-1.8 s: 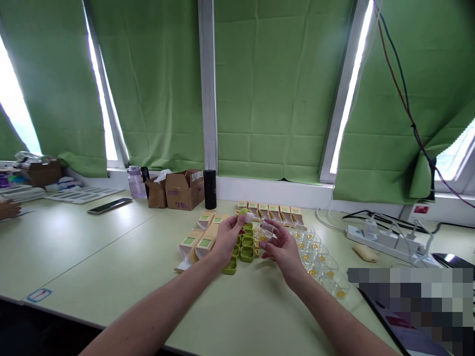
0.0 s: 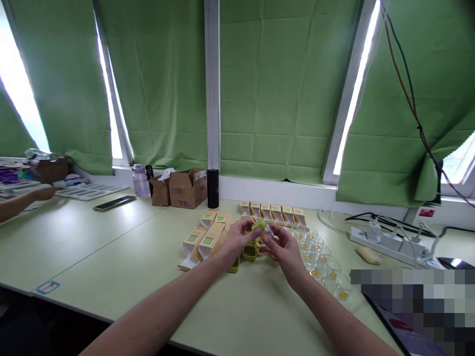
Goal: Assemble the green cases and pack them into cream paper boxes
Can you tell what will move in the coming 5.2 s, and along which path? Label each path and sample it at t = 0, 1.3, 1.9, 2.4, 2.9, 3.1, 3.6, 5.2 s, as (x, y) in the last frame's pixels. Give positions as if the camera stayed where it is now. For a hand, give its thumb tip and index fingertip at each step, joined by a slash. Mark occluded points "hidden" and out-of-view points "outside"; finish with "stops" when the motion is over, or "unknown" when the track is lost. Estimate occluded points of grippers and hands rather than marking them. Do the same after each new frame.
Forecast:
green case lid with gold ring: (259, 225) (267, 226) (269, 227) (266, 230) (267, 252) (270, 263) (270, 266) (269, 267)
clear plastic case base: (263, 233) (267, 235) (270, 235) (271, 232) (267, 262) (270, 274) (270, 279) (268, 280)
left hand: (265, 230)/(262, 228) (264, 230)/(263, 222) (260, 225)/(261, 222) (271, 242)/(267, 224) (270, 269)/(271, 249) (271, 283)/(273, 263) (269, 285)/(269, 268) unknown
right hand: (262, 236)/(266, 228) (272, 228)/(272, 222) (280, 226)/(276, 225) (268, 235)/(277, 220) (289, 223)/(288, 218) (287, 223)/(285, 220) stops

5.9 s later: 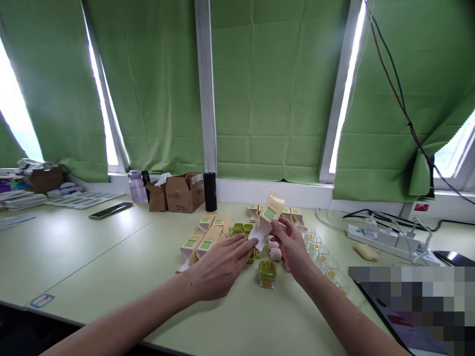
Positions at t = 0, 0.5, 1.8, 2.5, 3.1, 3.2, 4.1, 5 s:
cream paper box with green label: (270, 214) (270, 227) (249, 219) (256, 223) (254, 226) (254, 227) (256, 228) (258, 230)
left hand: (238, 266)/(260, 251) (255, 234)/(256, 210) (244, 225)/(240, 207) (247, 228)/(243, 212) (251, 236)/(252, 223) (251, 235)/(251, 222) (255, 238)/(254, 227) (258, 258)/(256, 218)
right hand: (274, 220)/(273, 219) (270, 235)/(273, 216) (271, 239)/(268, 222) (271, 234)/(263, 222) (265, 238)/(261, 222) (264, 239)/(261, 223) (265, 237)/(263, 225) (266, 234)/(265, 220)

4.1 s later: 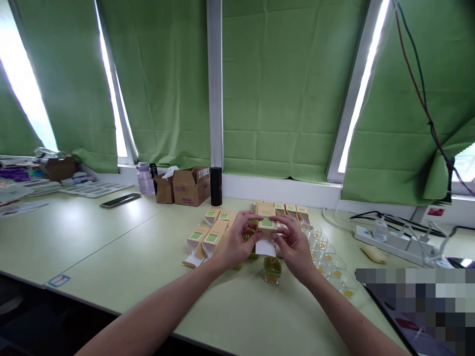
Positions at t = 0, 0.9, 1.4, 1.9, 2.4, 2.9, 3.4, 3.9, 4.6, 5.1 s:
cream paper box with green label: (266, 222) (268, 224) (264, 219) (263, 220) (264, 219) (264, 219) (263, 219) (266, 212) (259, 218) (259, 230)
left hand: (264, 232)/(262, 221) (266, 252)/(265, 213) (263, 235)/(259, 216) (262, 233)/(257, 217) (262, 233)/(258, 218) (264, 232)/(257, 219) (263, 231)/(256, 222) (262, 232)/(261, 211) (261, 227)/(254, 213) (258, 242)/(256, 221)
right hand: (274, 233)/(271, 220) (274, 229)/(274, 215) (273, 232)/(270, 219) (271, 235)/(268, 220) (268, 237)/(268, 219) (268, 236)/(268, 221) (269, 233)/(267, 223) (268, 236)/(263, 225) (279, 232)/(273, 243) (273, 279)/(274, 265)

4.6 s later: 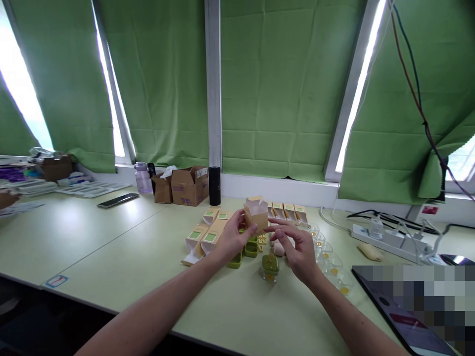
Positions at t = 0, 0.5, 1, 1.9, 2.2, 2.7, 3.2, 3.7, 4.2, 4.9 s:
green case lid with gold ring: (270, 263) (270, 261) (280, 246) (286, 214) (288, 215) (277, 227) (271, 235) (266, 242) (265, 249) (262, 256)
clear plastic case base: (269, 275) (269, 274) (279, 256) (280, 221) (282, 222) (269, 232) (267, 243) (264, 253) (263, 259) hidden
cream paper box with green label: (257, 217) (257, 229) (259, 257) (264, 266) stops
left hand: (259, 225)/(252, 212) (256, 241)/(254, 220) (252, 269)/(258, 246) (259, 260)/(261, 259) (260, 244)/(267, 239) (253, 246)/(264, 234) (249, 249)/(263, 232) stops
right hand: (277, 230)/(270, 241) (271, 276)/(271, 263) (281, 259)/(282, 253) (282, 220)/(287, 207) (283, 221)/(285, 209) (275, 233)/(271, 219) (272, 241)/(266, 231) (267, 251)/(267, 242) (266, 258)/(268, 253) (268, 251)/(268, 257)

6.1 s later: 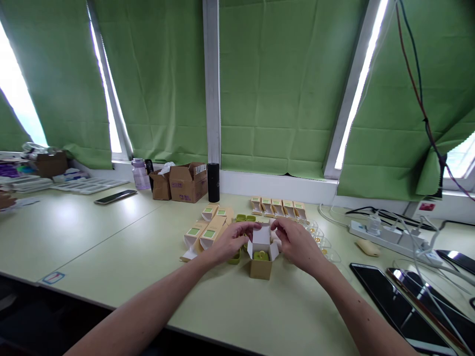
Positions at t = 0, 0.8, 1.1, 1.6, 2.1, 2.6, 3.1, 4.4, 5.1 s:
left hand: (247, 243)/(262, 229) (257, 246)/(256, 235) (258, 247)/(256, 237) (257, 247)/(254, 236) (257, 247)/(253, 233) (254, 247)/(256, 246) (249, 244)/(255, 243) (253, 259)/(252, 261) (255, 257)/(252, 262)
right hand: (280, 232)/(273, 234) (277, 246)/(270, 227) (272, 246)/(268, 226) (265, 248)/(264, 229) (265, 248)/(263, 230) (271, 249)/(266, 239) (275, 250)/(274, 250) (276, 260)/(275, 262) (276, 261)/(275, 264)

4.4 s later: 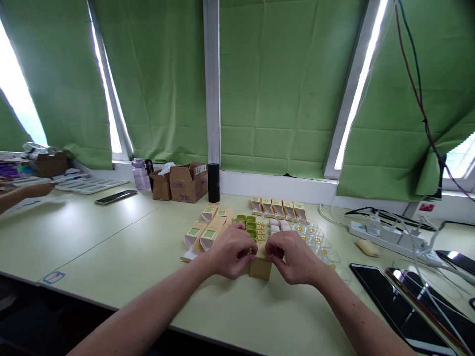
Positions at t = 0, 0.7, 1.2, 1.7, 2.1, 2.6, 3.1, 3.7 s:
cream paper box with green label: (260, 264) (260, 264) (260, 262) (261, 261) (263, 261) (267, 260) (270, 262) (248, 197)
left hand: (253, 260)/(252, 261) (255, 257)/(252, 263) (251, 241)/(249, 251) (247, 243)/(259, 242) (248, 245)/(251, 250) (248, 238)/(251, 243) (267, 268)/(277, 248) (246, 200)/(253, 189)
right hand: (276, 260)/(275, 262) (276, 262)/(275, 264) (276, 266)/(266, 246) (272, 264)/(265, 243) (283, 259)/(270, 241) (288, 245)/(278, 234) (286, 239)/(278, 228) (284, 232)/(278, 221)

